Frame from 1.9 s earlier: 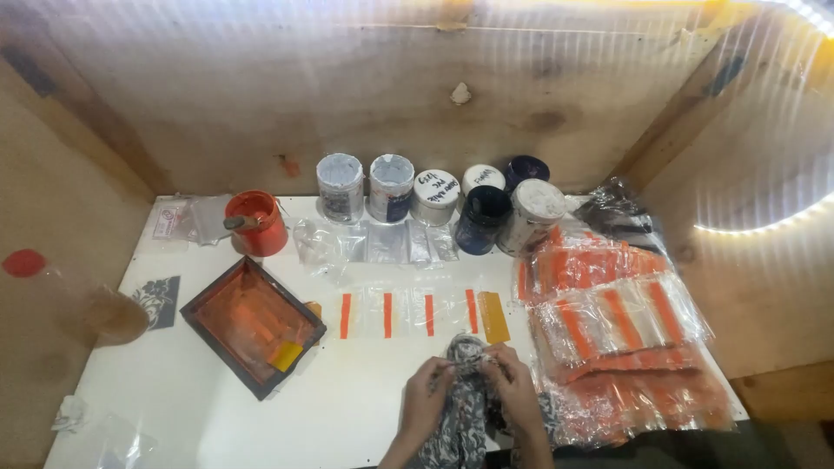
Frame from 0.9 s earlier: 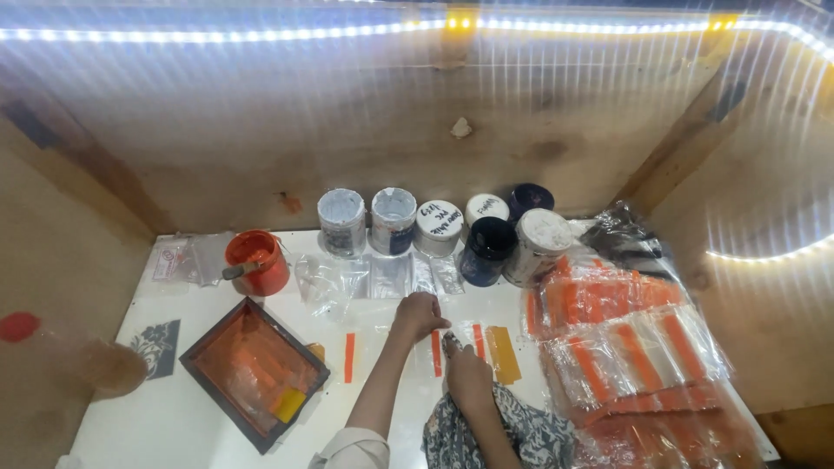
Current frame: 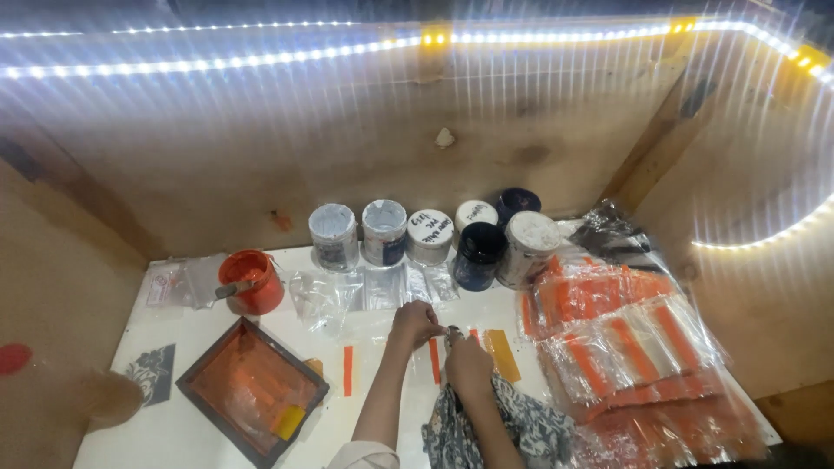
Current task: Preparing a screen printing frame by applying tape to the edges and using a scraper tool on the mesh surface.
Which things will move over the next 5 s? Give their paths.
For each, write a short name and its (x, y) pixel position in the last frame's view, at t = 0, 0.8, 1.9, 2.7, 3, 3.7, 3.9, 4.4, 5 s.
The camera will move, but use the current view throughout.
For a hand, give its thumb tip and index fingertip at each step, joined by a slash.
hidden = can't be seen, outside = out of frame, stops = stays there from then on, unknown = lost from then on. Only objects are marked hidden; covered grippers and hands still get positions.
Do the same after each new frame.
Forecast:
black and white patterned cloth: (493, 423) (480, 443) (466, 433) (467, 443) (468, 440) (464, 431) (461, 435) (454, 437) (443, 420)
left hand: (447, 332)/(436, 331) (448, 325)/(433, 326) (410, 338)/(409, 330) (409, 338)/(408, 329) (410, 342)/(408, 332) (412, 337)/(409, 329) (412, 338)/(409, 330) (377, 336)/(376, 327) (376, 348)/(373, 331)
right hand: (458, 350)/(452, 332) (440, 388)/(439, 369) (428, 380)/(410, 366) (439, 388)/(425, 379) (428, 379)/(417, 373) (417, 371)/(414, 370) (426, 383)/(417, 385) (398, 388)/(379, 373) (386, 377)/(372, 370)

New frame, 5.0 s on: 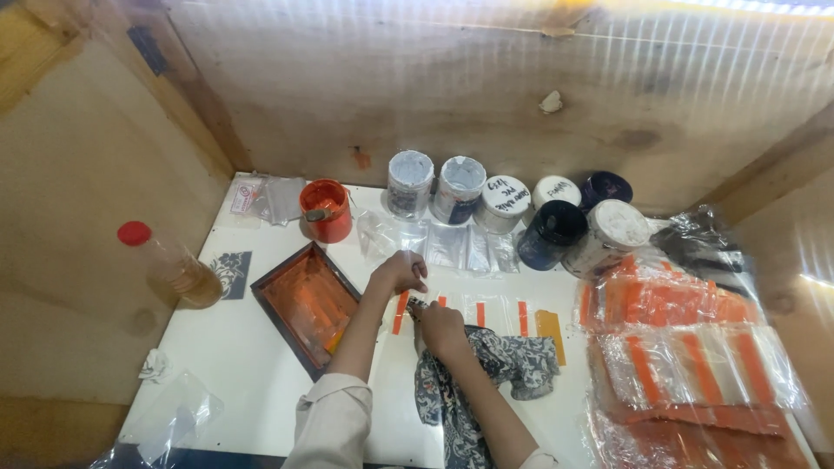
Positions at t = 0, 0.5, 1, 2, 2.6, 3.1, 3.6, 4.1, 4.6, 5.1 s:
black and white patterned cloth: (477, 378) (475, 387) (475, 377) (477, 380) (476, 384) (479, 398) (478, 386) (478, 391) (487, 418) (487, 412)
left hand: (425, 296)/(425, 280) (424, 296)/(424, 280) (425, 295)/(426, 279) (427, 294)/(427, 279) (426, 293)/(425, 279) (428, 287)/(426, 278) (458, 293)/(429, 276) (458, 297)/(427, 273) (444, 279)/(422, 284) (383, 279)/(388, 283)
right hand: (431, 325)/(418, 315) (429, 352)/(413, 342) (432, 312)/(419, 307) (434, 323)/(411, 310) (434, 354)/(409, 339) (463, 346)/(463, 316) (459, 318)/(453, 305) (459, 339)/(448, 324) (484, 405)/(482, 369) (493, 389)/(510, 355)

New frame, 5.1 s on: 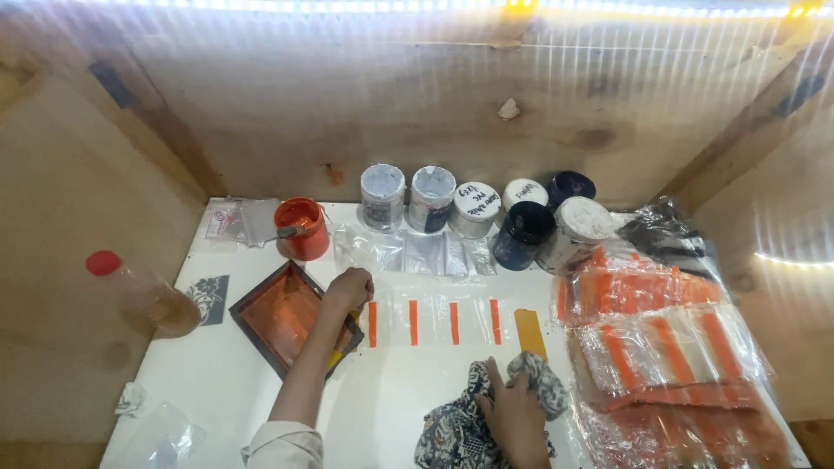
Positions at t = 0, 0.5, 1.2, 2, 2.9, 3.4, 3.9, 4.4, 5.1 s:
black and white patterned cloth: (480, 419) (461, 407) stops
clear plastic sheet with orange stripes: (434, 320) (431, 321) (432, 320) (458, 292) (679, 339) (674, 343) (679, 344) (673, 333) (669, 352)
left hand: (363, 294)/(369, 297) (354, 298)/(357, 302) (359, 296)/(355, 297) (378, 286)/(377, 282) (599, 329)/(588, 331) (600, 333)/(592, 337) (599, 329)/(593, 332) (597, 327)/(590, 331) (601, 319)/(590, 320)
right hand: (478, 393)/(493, 358) (516, 417)/(502, 349) (508, 300)/(505, 298) (552, 298)/(552, 296) (808, 326)/(803, 322) (786, 319)/(774, 328) (788, 326)/(779, 325) (790, 307)/(785, 300) (799, 310)/(807, 296)

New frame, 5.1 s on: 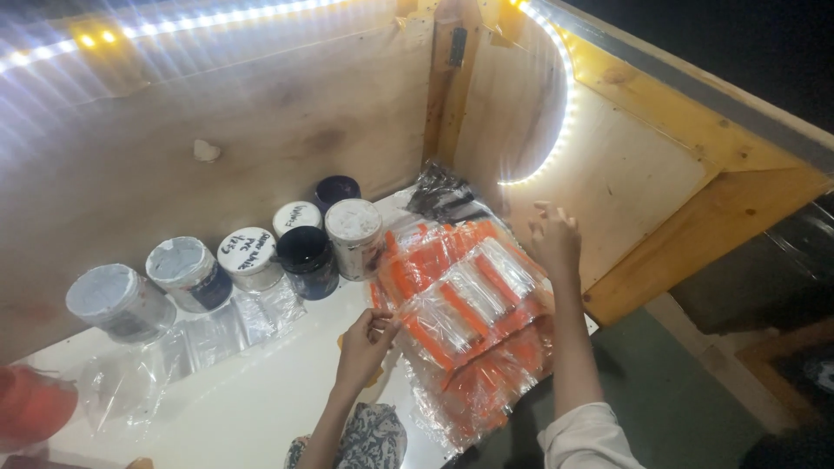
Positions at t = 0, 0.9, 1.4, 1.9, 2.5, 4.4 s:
black and white patterned cloth: (362, 439) (343, 442) (344, 450) (334, 451) (323, 444) outside
left hand: (397, 319)/(394, 321) (273, 464)/(279, 438) (259, 456)/(269, 440) (250, 452)/(259, 432) outside outside
right hand: (534, 223)/(535, 209) (323, 431)/(306, 401) (319, 451)/(330, 432) (306, 451)/(312, 446) (235, 420)/(181, 424) outside

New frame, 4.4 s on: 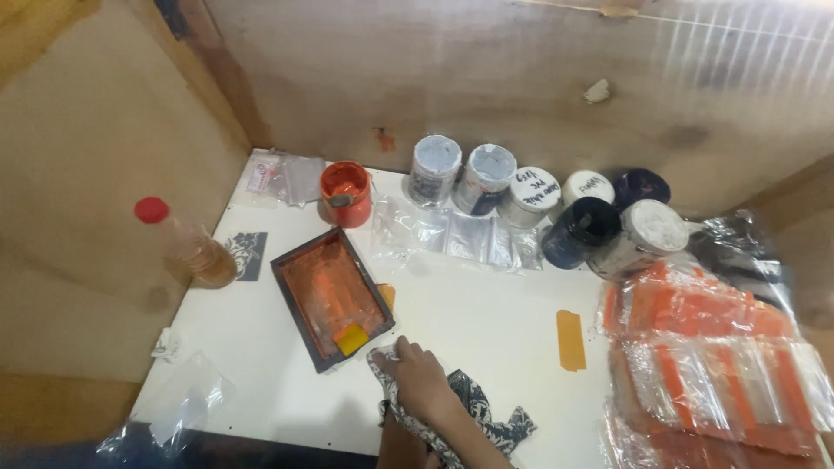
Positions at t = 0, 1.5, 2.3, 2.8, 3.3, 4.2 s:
black and white patterned cloth: (450, 410) (460, 387) (426, 418) (465, 422) (323, 430) (207, 337)
left hand: outside/(427, 448) (474, 421)/(456, 372) (420, 445)/(393, 404) (432, 432)/(430, 394) (318, 426)/(268, 391) (286, 345)/(242, 326)
right hand: (416, 382)/(374, 354) (468, 318)/(438, 283) (427, 392)/(382, 362) (524, 402)/(530, 382) unknown

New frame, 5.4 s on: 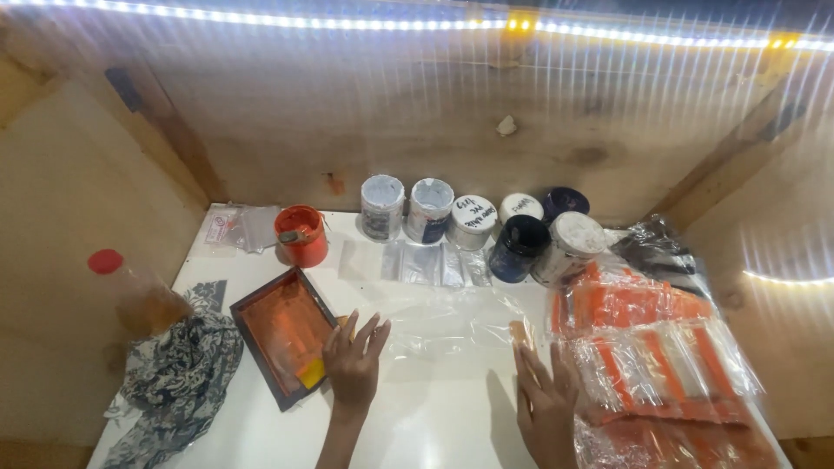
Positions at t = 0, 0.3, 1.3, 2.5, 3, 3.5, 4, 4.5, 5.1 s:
blank clear plastic sheet: (446, 323) (433, 361) (434, 346) (438, 342) (435, 337) (435, 341) (425, 341) stops
dark screen printing frame with orange mesh: (291, 336) (291, 336) (291, 336) (291, 336) (291, 336) (291, 336) (291, 336) (296, 336) (372, 361)
left hand: (372, 331)/(385, 320) (343, 368)/(366, 338) (424, 367)/(420, 332) (415, 350)/(413, 324) (418, 351)/(422, 327) (416, 358)/(419, 333) (288, 357)/(277, 340) (272, 370)/(274, 385) (333, 387)/(333, 406)
right hand: (519, 385)/(518, 352) (495, 409)/(483, 392) (475, 392)/(487, 360) unknown

